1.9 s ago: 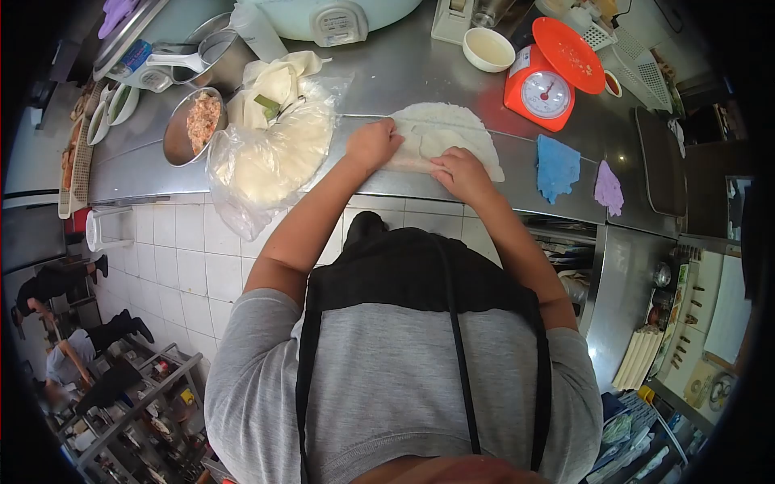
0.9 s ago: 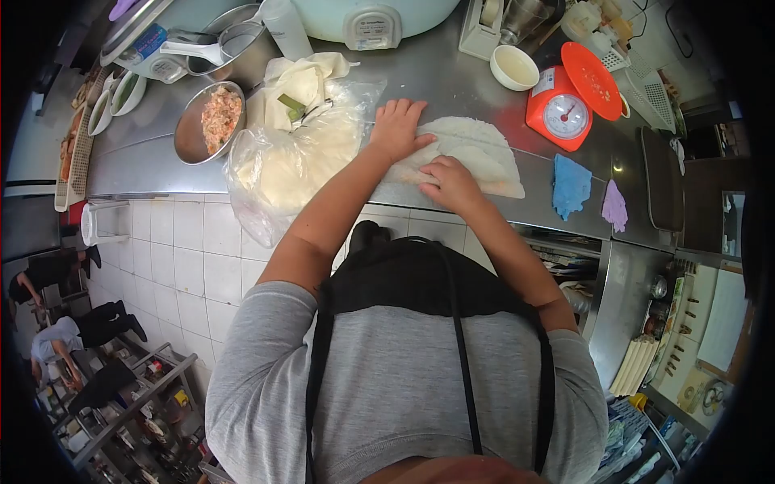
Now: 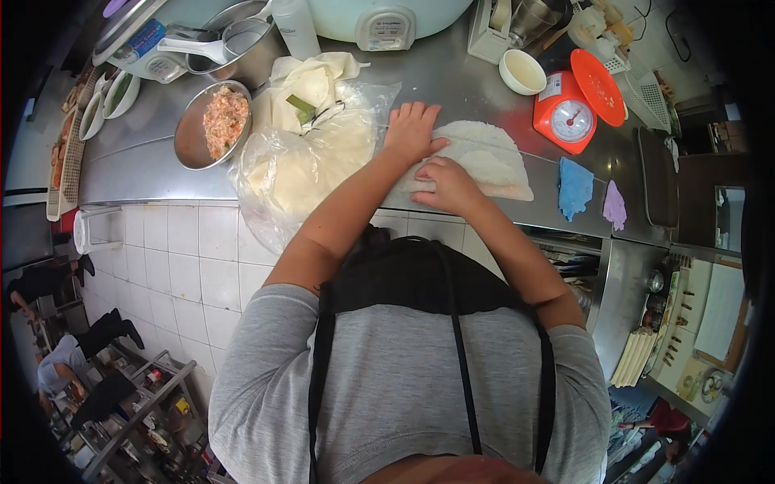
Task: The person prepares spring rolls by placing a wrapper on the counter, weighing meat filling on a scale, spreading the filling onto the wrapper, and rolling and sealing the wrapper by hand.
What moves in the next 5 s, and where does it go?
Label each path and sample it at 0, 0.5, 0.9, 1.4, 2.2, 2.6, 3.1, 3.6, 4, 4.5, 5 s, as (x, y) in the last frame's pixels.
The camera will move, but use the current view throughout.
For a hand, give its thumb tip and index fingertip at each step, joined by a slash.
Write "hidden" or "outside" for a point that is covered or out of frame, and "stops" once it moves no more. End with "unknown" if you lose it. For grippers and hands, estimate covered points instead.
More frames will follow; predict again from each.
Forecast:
spring roll wrapper with meat filling: (467, 165) (480, 165) (481, 174) (484, 175) (484, 173) (481, 174) (473, 176) (471, 173) (469, 172) (473, 164) (474, 173)
left hand: (445, 142)/(437, 107) (467, 144)/(457, 104) (470, 145)/(461, 103) (495, 148)/(486, 105) (490, 144)/(484, 104) (495, 147)/(482, 108) (496, 146)/(480, 104) (495, 144)/(480, 104) (466, 138)/(461, 105) (438, 198)/(443, 184) (432, 196)/(435, 182)
right hand: (416, 196)/(419, 180) (423, 199)/(427, 184) (428, 203)/(431, 190) (479, 203)/(482, 192) (497, 205)/(501, 194) (495, 205)/(498, 195) (486, 202)/(486, 189) (465, 203)/(466, 189) (458, 202)/(459, 188) (452, 198)/(454, 188) (517, 204)/(518, 195)

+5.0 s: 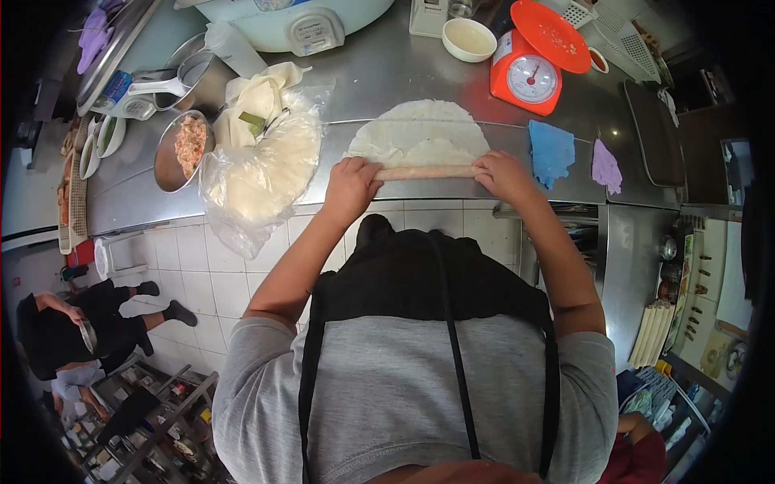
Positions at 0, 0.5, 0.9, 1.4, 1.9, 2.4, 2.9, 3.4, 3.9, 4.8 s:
spring roll wrapper with meat filling: (421, 152) (425, 143) (421, 142) (418, 137) (419, 133) (415, 136) (423, 132) (412, 130) (424, 128) (418, 129)
left hand: (379, 182)/(379, 168) (394, 165)/(398, 150) (405, 170)/(404, 154) (386, 153)/(381, 146) (413, 155)/(407, 151) (403, 161)/(399, 152) (393, 148)/(383, 145) (392, 141)/(382, 138) (416, 147)/(409, 137) (410, 146)/(404, 137)
right hand: (479, 177)/(479, 168) (475, 154)/(475, 151) (460, 167)/(459, 154) (464, 154)/(462, 143) (446, 158)/(442, 138) (451, 153)/(445, 138) (465, 134)/(463, 129) (442, 150)/(440, 129) (440, 145)/(439, 127) (420, 144)/(417, 128)

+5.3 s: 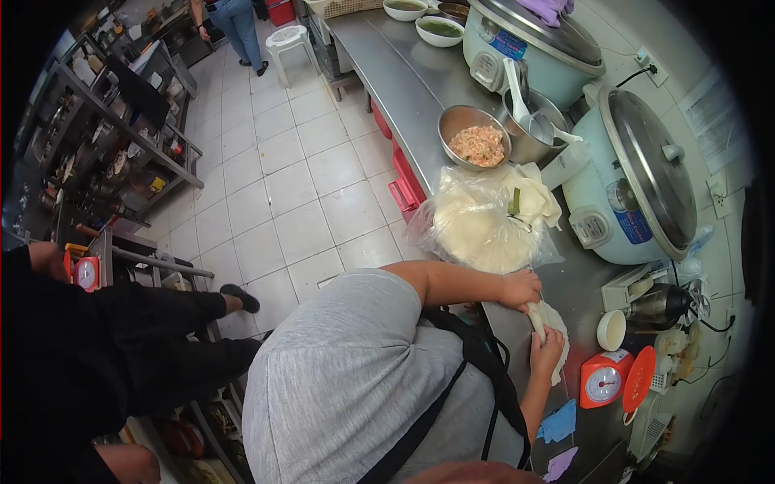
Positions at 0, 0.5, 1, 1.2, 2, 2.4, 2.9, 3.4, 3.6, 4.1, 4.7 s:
spring roll wrapper with meat filling: (541, 324) (540, 318) (547, 334) (549, 338) (552, 344) (554, 346) (553, 345) (552, 343) (551, 341) (546, 340) (551, 348)
left hand: (522, 314)/(532, 305) (522, 313)/(532, 303) (526, 313)/(532, 301) (535, 325)/(541, 310) (544, 344)/(550, 337) (544, 344)/(552, 336) (544, 343)/(550, 335) (544, 343)/(549, 335) (543, 343)/(550, 336) (540, 342)/(548, 336) (534, 331)/(542, 318)
right hand: (534, 336)/(546, 327) (530, 322)/(541, 311) (544, 366)/(556, 356) (546, 369)/(557, 361) (594, 348)/(598, 339) (568, 381)/(562, 363) (569, 382)/(562, 366) (604, 347)/(605, 334) (573, 352)/(565, 336) (567, 345)/(558, 328) (604, 333)/(612, 330)

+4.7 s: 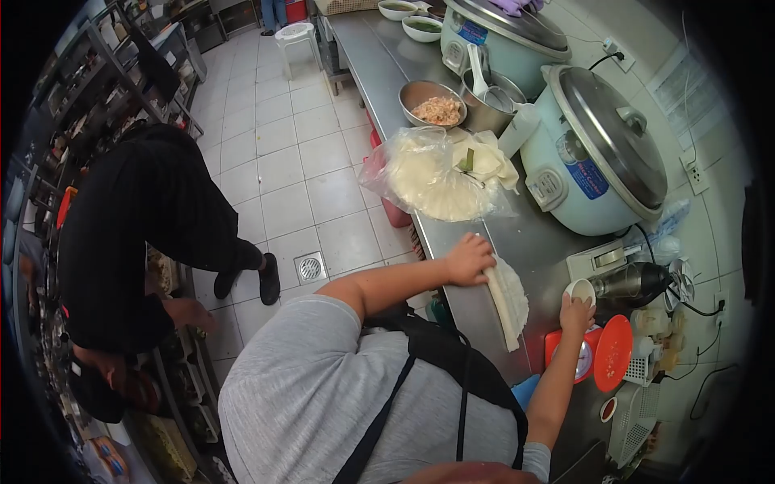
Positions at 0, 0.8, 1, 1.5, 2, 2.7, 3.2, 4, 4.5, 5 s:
spring roll wrapper with meat filling: (504, 300) (496, 280) (498, 287) (498, 287) (504, 297) (493, 277) (494, 282) (490, 273) (494, 280) (501, 288)
left hand: (485, 281)/(493, 267) (482, 273)/(489, 258) (482, 273)/(489, 258) (485, 273)/(491, 258) (483, 271)/(489, 257) (479, 268)/(488, 257) (474, 262)/(485, 250) (475, 261)/(480, 248) (477, 260)/(483, 248) (479, 267)/(489, 252)
right hand: (568, 298)/(578, 298) (494, 290)/(505, 266) (504, 305)/(520, 281) (500, 303)/(519, 281) (554, 294)/(572, 285) (490, 284)/(503, 261) (492, 288)/(503, 260) (479, 279)/(489, 249) (496, 300)/(509, 274) (500, 326)/(519, 298)

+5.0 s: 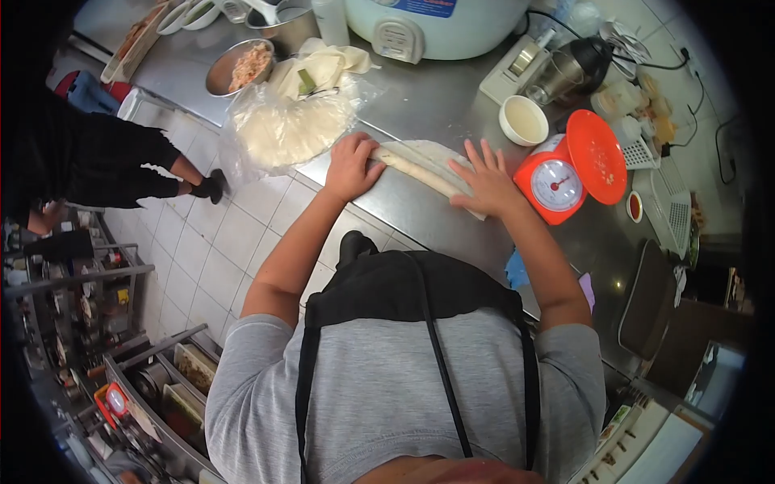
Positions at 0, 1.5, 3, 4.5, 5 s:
spring roll wrapper with meat filling: (421, 169) (445, 165) (449, 154) (465, 152) (366, 150)
left hand: (383, 166)/(379, 147) (434, 160)/(430, 152) (445, 160)/(446, 147) (529, 128)/(525, 122) (441, 132)/(440, 128)
right hand: (451, 205)/(451, 163) (475, 181)/(478, 173) (456, 169)/(463, 156) (532, 124)/(523, 101) (434, 101)/(414, 82)

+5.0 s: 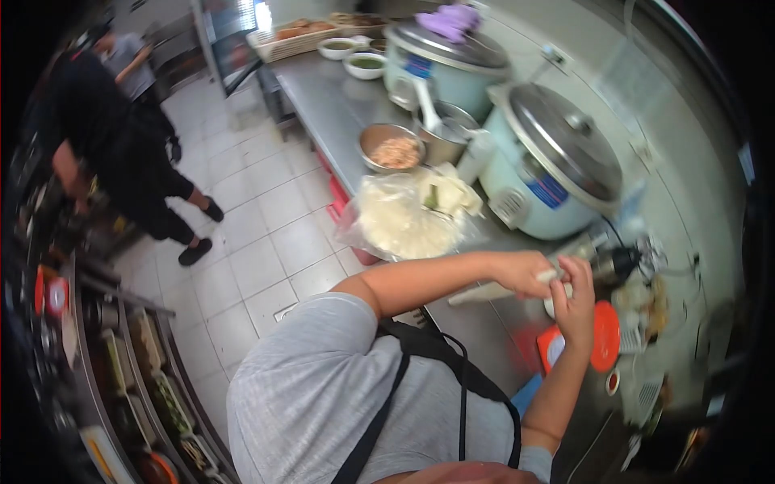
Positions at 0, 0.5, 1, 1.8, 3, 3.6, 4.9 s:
spring roll wrapper with meat filling: (503, 288) (506, 246) (498, 232) (484, 253) (546, 289) (571, 345) (556, 371)
left hand: (547, 297)/(544, 294) (515, 250)/(515, 241) (507, 235)/(505, 228) (518, 243)/(518, 240) (544, 199)/(571, 228) (564, 353)/(568, 350) (579, 367)/(583, 365)
right hand: (557, 281)/(556, 268) (526, 239)/(525, 235) (510, 228)/(515, 227) (501, 266)/(523, 232) (537, 332)/(536, 317) (603, 341)/(614, 321) (572, 385)/(590, 363)

